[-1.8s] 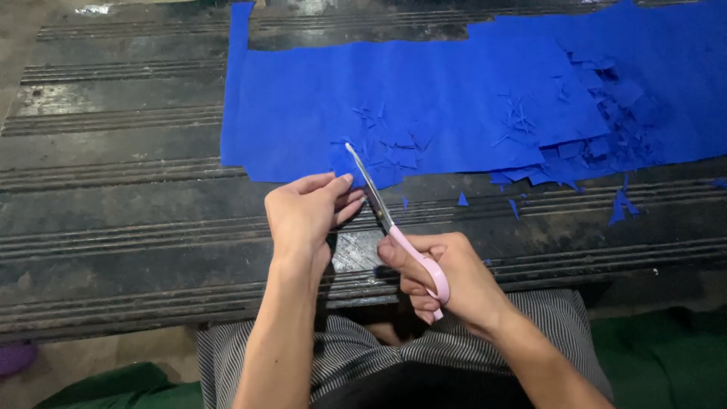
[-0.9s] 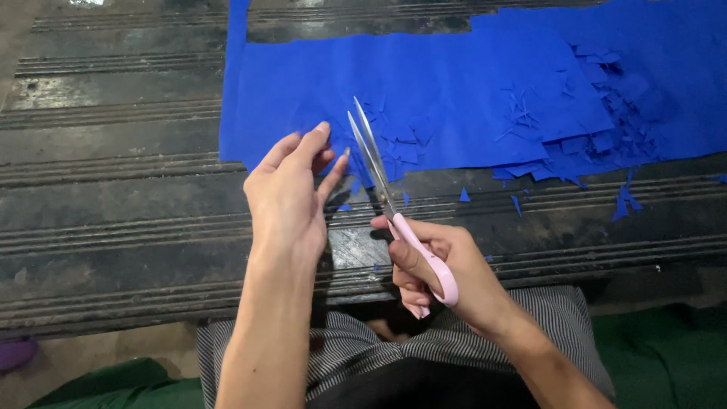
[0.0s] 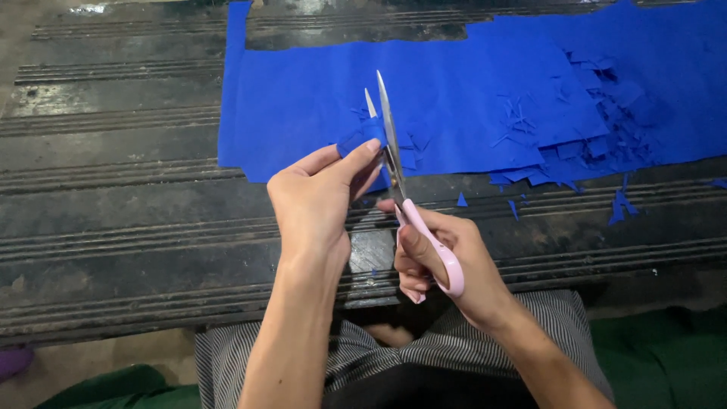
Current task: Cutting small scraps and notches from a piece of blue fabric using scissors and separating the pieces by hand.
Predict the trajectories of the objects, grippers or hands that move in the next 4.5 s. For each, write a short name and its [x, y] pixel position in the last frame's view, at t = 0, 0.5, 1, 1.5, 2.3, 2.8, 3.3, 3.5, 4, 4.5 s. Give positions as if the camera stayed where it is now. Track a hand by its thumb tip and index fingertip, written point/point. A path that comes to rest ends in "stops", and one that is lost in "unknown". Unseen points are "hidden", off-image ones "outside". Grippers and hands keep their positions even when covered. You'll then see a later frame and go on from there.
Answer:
right hand: [399, 219]/[377, 225] [403, 215]/[378, 220] [404, 221]/[383, 227] [402, 227]/[381, 229] [400, 222]/[380, 228] [398, 223]/[382, 239] [394, 230]/[383, 233] [408, 215]/[388, 217] [401, 231]/[373, 234] [401, 231]/[375, 229]

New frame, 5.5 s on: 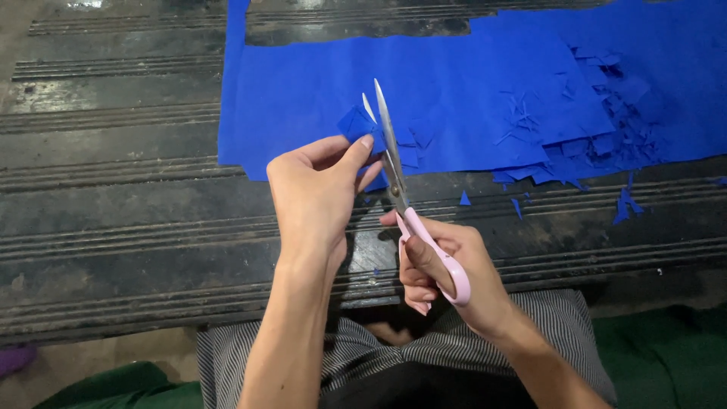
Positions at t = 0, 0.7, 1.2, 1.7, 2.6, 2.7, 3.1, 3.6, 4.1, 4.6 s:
small blue fabric scrap: [360, 127] [364, 129] [363, 126] [361, 125] [364, 128] [367, 130] [374, 131] [372, 132] [370, 135] [367, 138]
left hand: [371, 144]/[361, 145] [375, 139]/[353, 173] [376, 136]/[363, 165] [373, 134]/[368, 161] [365, 132]/[372, 141] [370, 132]/[377, 146] [380, 131]/[386, 146] [376, 133]/[385, 148] [373, 135]/[384, 151] [370, 138]/[381, 154]
right hand: [399, 223]/[386, 256] [417, 242]/[380, 229] [413, 242]/[381, 225] [408, 240]/[384, 230] [410, 238]/[377, 222] [407, 240]/[374, 220] [413, 242]/[378, 217] [409, 238]/[384, 224] [405, 242]/[383, 229] [399, 247]/[383, 231]

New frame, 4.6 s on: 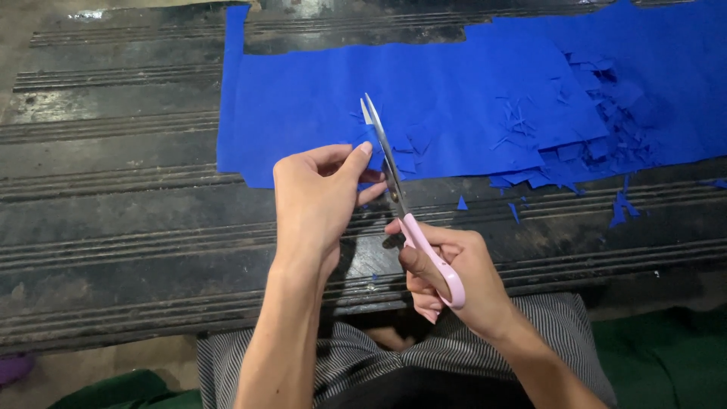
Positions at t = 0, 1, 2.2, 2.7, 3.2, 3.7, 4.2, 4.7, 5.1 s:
left hand: [370, 143]/[381, 159] [361, 141]/[336, 131] [382, 148]/[372, 146] [380, 151]/[372, 147] [383, 151]/[373, 144] [361, 135]/[359, 130] [362, 141]/[360, 136] [360, 132]/[358, 130] [371, 137]/[366, 131]
right hand: [399, 251]/[383, 235] [401, 244]/[374, 238] [410, 245]/[380, 227] [409, 244]/[384, 233] [407, 243]/[387, 236] [406, 248]/[375, 234] [396, 236]/[372, 219] [411, 235]/[373, 220] [411, 234]/[376, 218]

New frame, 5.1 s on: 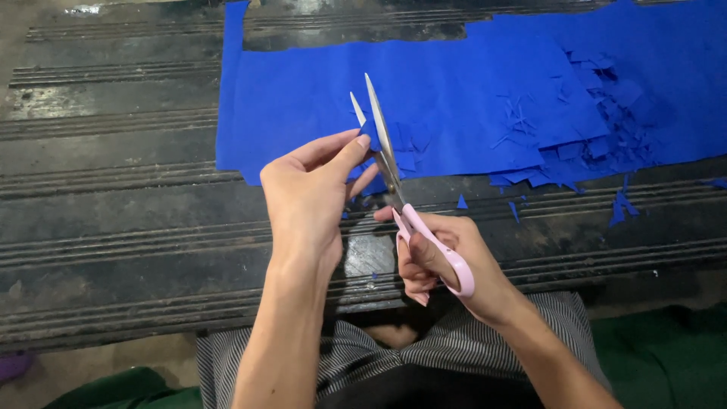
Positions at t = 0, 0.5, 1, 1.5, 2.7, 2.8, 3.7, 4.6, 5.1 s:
pink-handled scissors: [401, 204] [402, 205] [402, 205] [402, 207] [449, 95] [456, 91] [395, 192] stops
small blue fabric scrap: [368, 135] [371, 135] [369, 136] [367, 136] [374, 119] [377, 122] [346, 116] stops
left hand: [370, 138]/[365, 132] [372, 139]/[367, 135] [371, 139]/[366, 135] [366, 138]/[364, 135] [369, 123]/[362, 119] [371, 127]/[364, 121] [359, 123]/[348, 131] [367, 127]/[353, 139] [366, 125]/[359, 134]
right hand: [410, 236]/[374, 219] [411, 234]/[375, 221] [412, 236]/[380, 225] [408, 239]/[380, 225] [408, 148]/[430, 98] [410, 138]/[433, 92] [394, 233]/[369, 194] [403, 225]/[373, 202] [407, 226]/[375, 214]

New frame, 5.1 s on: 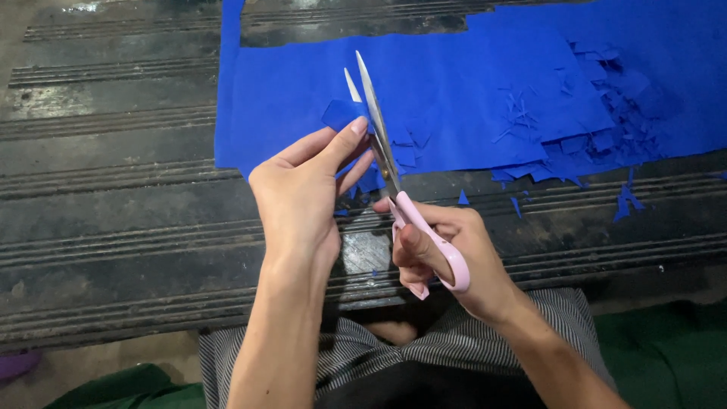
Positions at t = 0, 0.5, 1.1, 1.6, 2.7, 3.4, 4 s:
pink-handled scissors: [395, 191] [396, 196] [418, 186] [419, 186] [412, 190] [396, 204] [398, 204]
jagged blue fabric scrap: hidden hidden hidden hidden [364, 133] [344, 122] [347, 125]
left hand: [362, 123]/[355, 133] [361, 125]/[346, 129] [348, 155]/[333, 154] [363, 180]/[356, 164] [361, 153]/[352, 154] [361, 129]/[353, 126] [367, 131]/[355, 134]
right hand: [404, 226]/[374, 213] [398, 231]/[375, 218] [407, 209]/[395, 203] [403, 209]/[397, 199] [393, 221]/[389, 202] [385, 240]/[376, 218] [390, 241]/[376, 217]

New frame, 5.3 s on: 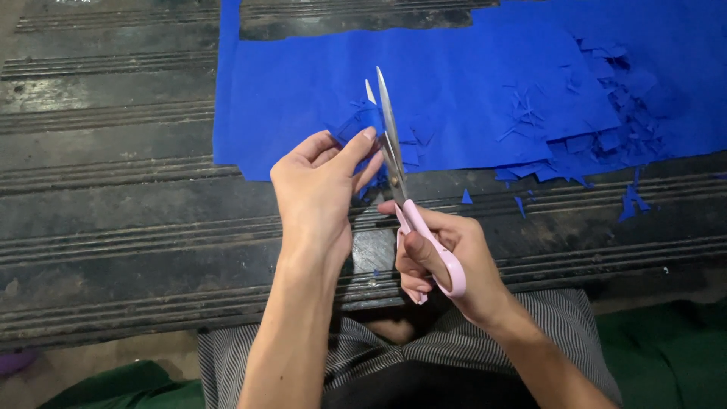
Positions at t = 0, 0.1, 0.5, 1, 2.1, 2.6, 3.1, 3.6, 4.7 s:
jagged blue fabric scrap: [357, 125] [357, 126] [356, 126] [355, 123] [347, 119] [345, 110] [355, 111] stops
left hand: [375, 135]/[361, 135] [375, 135]/[363, 135] [377, 133]/[364, 134] [375, 132]/[362, 132] [357, 128]/[352, 124] [359, 119]/[339, 124] [371, 122]/[352, 124] [373, 125]/[354, 122] [372, 118]/[352, 118]
right hand: [403, 228]/[379, 215] [404, 227]/[379, 216] [402, 223]/[383, 226] [400, 224]/[386, 227] [403, 231]/[381, 219] [396, 249]/[375, 221] [398, 241]/[376, 219] [399, 235]/[379, 222] [400, 232]/[386, 228]

